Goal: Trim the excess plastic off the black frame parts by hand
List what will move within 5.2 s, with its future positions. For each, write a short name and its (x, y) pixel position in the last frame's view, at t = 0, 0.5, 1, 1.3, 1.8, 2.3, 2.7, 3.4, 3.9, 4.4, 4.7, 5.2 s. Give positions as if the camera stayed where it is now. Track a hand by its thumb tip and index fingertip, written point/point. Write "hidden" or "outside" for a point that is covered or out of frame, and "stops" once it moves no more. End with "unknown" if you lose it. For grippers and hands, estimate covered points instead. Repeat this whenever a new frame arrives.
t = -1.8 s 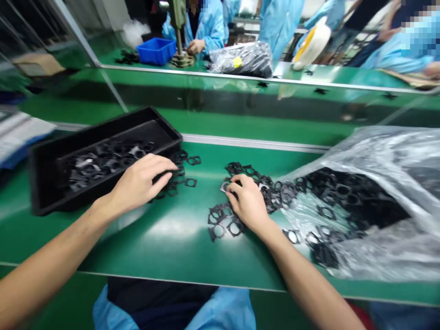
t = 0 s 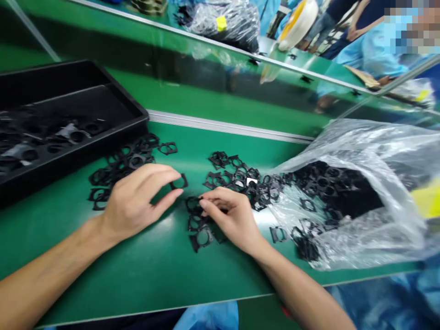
black plastic frame part: (179, 182) (193, 196) (194, 198) (195, 197) (194, 198) (197, 203) (193, 202) (203, 198) (203, 198) (204, 202) (203, 205) (203, 207)
black plastic frame part: (195, 204) (200, 196) (199, 197) (200, 197) (199, 198) (201, 202) (197, 202) (206, 200) (206, 199) (206, 204) (205, 206) (205, 208)
left hand: (178, 189)/(184, 180) (191, 201)/(199, 189) (191, 202)/(200, 190) (193, 202)/(201, 190) (192, 201)/(200, 190) (192, 205)/(203, 199) (185, 200)/(188, 203) (198, 198)/(196, 200) (199, 196)/(197, 196) (198, 199)/(196, 197) (197, 201)/(194, 203) (198, 204)/(195, 205)
right hand: (198, 199)/(198, 202) (199, 194)/(202, 192) (200, 194)/(201, 192) (201, 193)/(202, 190) (200, 194)/(201, 193) (195, 206)/(203, 202) (196, 206)/(201, 204) (202, 205)/(209, 204) (199, 211)/(211, 205) (203, 210)/(211, 210) (202, 218)/(212, 210) (205, 213)/(215, 209)

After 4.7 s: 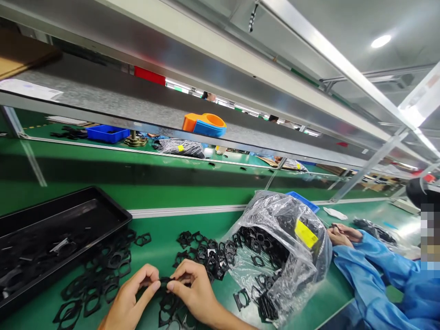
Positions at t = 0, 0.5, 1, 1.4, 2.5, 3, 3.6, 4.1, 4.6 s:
black plastic frame part: (164, 280) (164, 282) (163, 280) (161, 278) (156, 272) (157, 275) (157, 272) (159, 276) (158, 272)
black plastic frame part: (166, 281) (165, 283) (164, 280) (162, 278) (158, 271) (158, 275) (159, 272) (160, 276) (159, 272)
left hand: (159, 279)/(156, 285) (160, 282)/(158, 286) (158, 280)/(157, 283) (155, 276)/(157, 277) (151, 273)/(152, 272) (150, 272)/(153, 275) (157, 271)/(153, 272) (158, 279)/(155, 277) (157, 270)/(153, 269)
right hand: (163, 288)/(172, 284) (164, 282)/(173, 282) (161, 280)/(171, 275) (163, 273)/(172, 273) (166, 270)/(158, 270) (164, 273)/(160, 279) (156, 273)/(164, 275) (158, 269)/(168, 273) (157, 269)/(169, 270)

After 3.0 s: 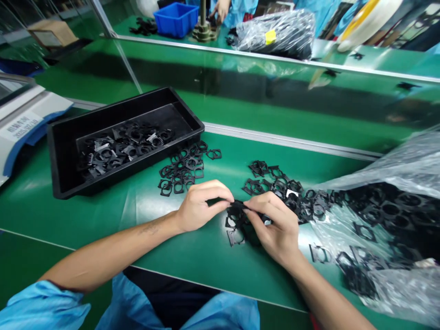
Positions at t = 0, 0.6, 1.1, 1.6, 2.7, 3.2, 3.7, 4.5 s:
left hand: (231, 198)/(234, 203) (238, 201)/(231, 197) (240, 210)/(234, 203) (239, 200)/(233, 195) (240, 199)/(231, 195) (239, 199)/(231, 195) (239, 198)/(231, 194) (239, 204)/(233, 199)
right hand: (246, 206)/(241, 210) (239, 204)/(245, 208) (241, 201)/(249, 207) (242, 201)/(251, 205) (237, 205)/(239, 195) (238, 202)/(241, 208) (240, 204)/(241, 205) (240, 205)/(242, 211)

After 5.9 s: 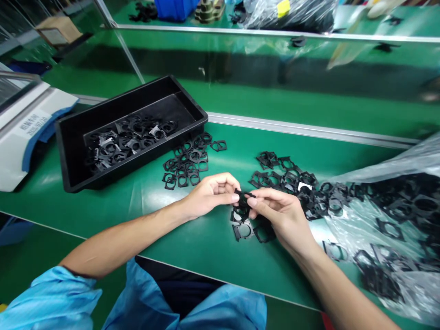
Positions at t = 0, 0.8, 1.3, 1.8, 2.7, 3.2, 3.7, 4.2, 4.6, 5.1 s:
black plastic frame part: hidden hidden hidden hidden hidden hidden (234, 174) (243, 190) (240, 195) (241, 197)
black plastic frame part: hidden hidden hidden hidden hidden (266, 181) (246, 188) (250, 195) (245, 199) (245, 199)
left hand: (246, 197)/(237, 191) (240, 193)/(234, 190) (242, 193)/(236, 187) (243, 196)/(238, 193) (188, 156)/(191, 155) (223, 157)/(222, 159) (233, 174)/(235, 173) (240, 192)/(241, 191) (239, 190)/(237, 189) (241, 193)/(239, 192)
right hand: (246, 198)/(247, 195) (246, 194)/(247, 192) (243, 206)/(243, 192) (252, 196)/(248, 194) (246, 201)/(240, 199) (269, 184)/(262, 185) (253, 190)/(251, 180) (249, 198)/(251, 190) (246, 205)/(247, 195) (244, 204)/(248, 199)

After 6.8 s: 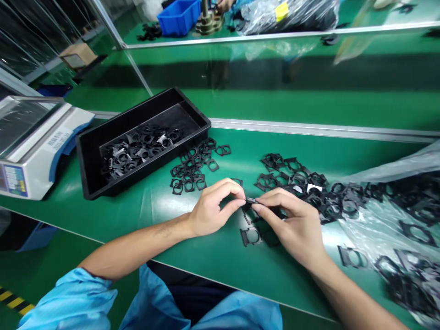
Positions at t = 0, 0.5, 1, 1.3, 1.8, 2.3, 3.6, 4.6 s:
left hand: (246, 199)/(242, 200) (241, 195)/(247, 197) (243, 199)/(243, 203) (248, 200)/(244, 196) (251, 207)/(248, 203) (249, 213)/(243, 204) (249, 199)/(238, 194) (249, 200)/(245, 197)
right hand: (252, 201)/(256, 207) (253, 202)/(253, 194) (258, 205)/(253, 209) (254, 202)/(254, 206) (253, 204)/(262, 212) (252, 204)/(260, 210) (250, 200)/(251, 207) (251, 204)/(254, 213)

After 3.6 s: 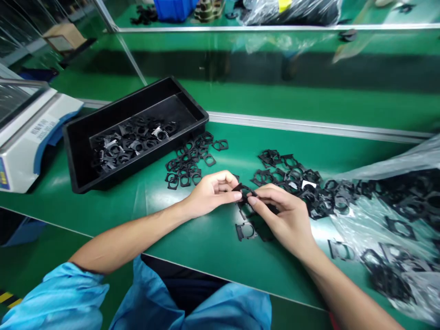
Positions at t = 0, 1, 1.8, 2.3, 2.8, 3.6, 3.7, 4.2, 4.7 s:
black plastic frame part: (244, 193) (246, 196) (247, 200) (246, 198) (244, 196) (246, 196) (246, 197) (176, 130) hidden
black plastic frame part: (245, 194) (247, 197) (249, 201) (247, 198) (246, 197) (247, 197) (247, 198) (178, 131) hidden
left hand: (246, 194)/(235, 189) (246, 195)/(242, 192) (245, 204)/(245, 195) (246, 198)/(242, 192) (245, 191)/(239, 190) (241, 194)/(240, 190) (242, 195)/(242, 192) (178, 130)/(180, 128) (221, 175)/(224, 170)
right hand: (246, 195)/(248, 201) (248, 199)/(250, 207) (247, 198)/(249, 209) (252, 197)/(250, 195) (247, 197)/(246, 191) (250, 195)/(250, 193) (250, 195)/(249, 193) (243, 208)/(243, 197) (255, 198)/(246, 195)

